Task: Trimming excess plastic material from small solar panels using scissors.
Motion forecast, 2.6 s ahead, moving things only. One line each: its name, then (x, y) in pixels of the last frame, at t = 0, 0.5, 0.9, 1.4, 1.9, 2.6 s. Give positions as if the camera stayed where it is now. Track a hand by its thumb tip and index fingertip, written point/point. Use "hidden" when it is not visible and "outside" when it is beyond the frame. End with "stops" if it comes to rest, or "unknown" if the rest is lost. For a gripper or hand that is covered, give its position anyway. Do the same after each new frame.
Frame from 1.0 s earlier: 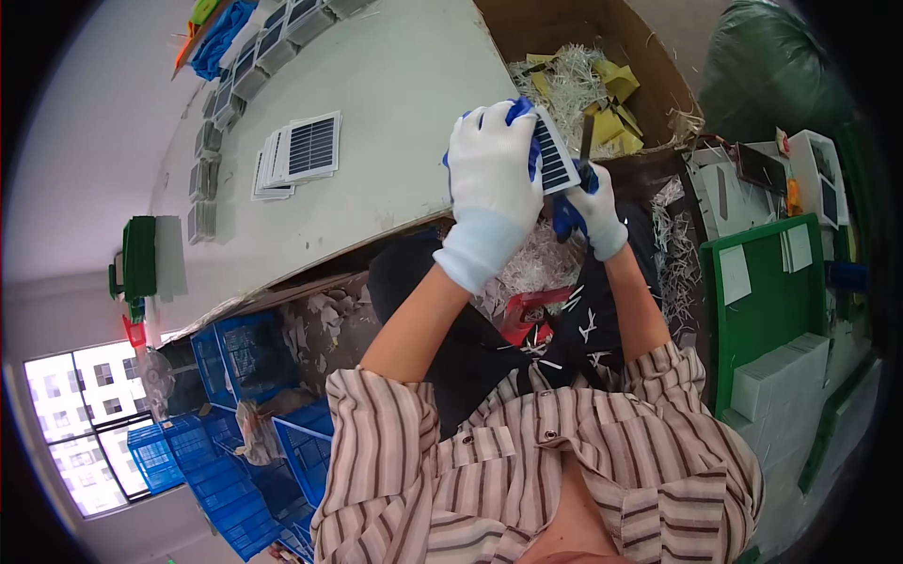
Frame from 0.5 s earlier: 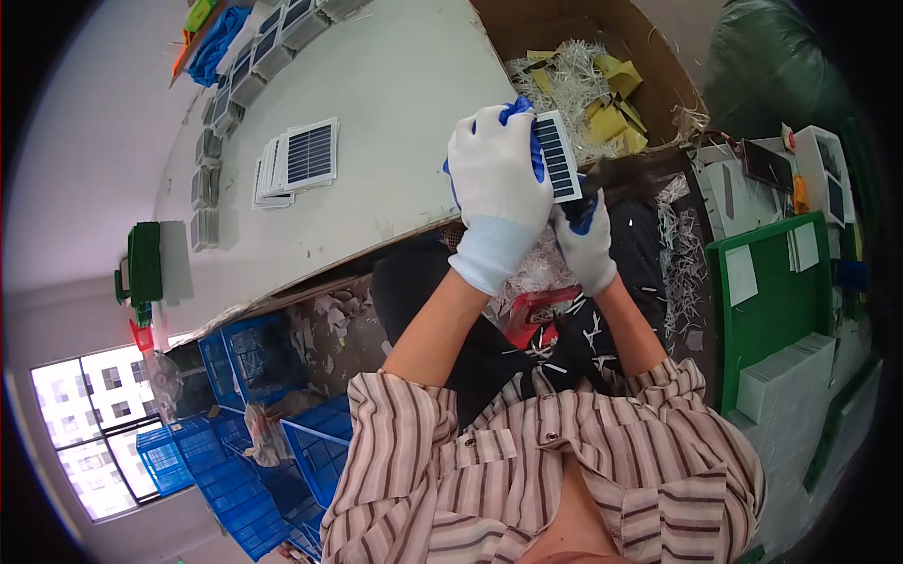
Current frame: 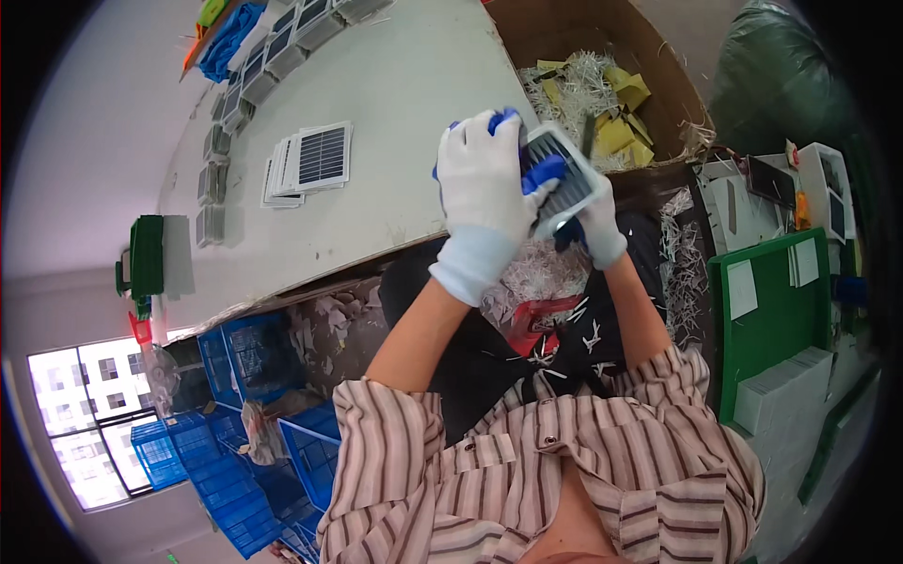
small white-edged solar panel: (560, 179) (562, 170) (563, 185) (558, 179) (570, 176) (664, 241)
dark metal trimming blade: (591, 211) (589, 214) (544, 117) (567, 255) (636, 243) (741, 226)
left hand: (538, 171)/(530, 127) (538, 163)/(540, 128) (547, 174)/(545, 130) (533, 166)/(548, 136) (538, 166)/(548, 134) (627, 263)/(622, 216)
right hand: (559, 178)/(550, 165) (541, 245)/(548, 222) (563, 144)/(534, 137) (548, 263)/(547, 249) (523, 153)/(533, 131) (700, 255)/(700, 247)

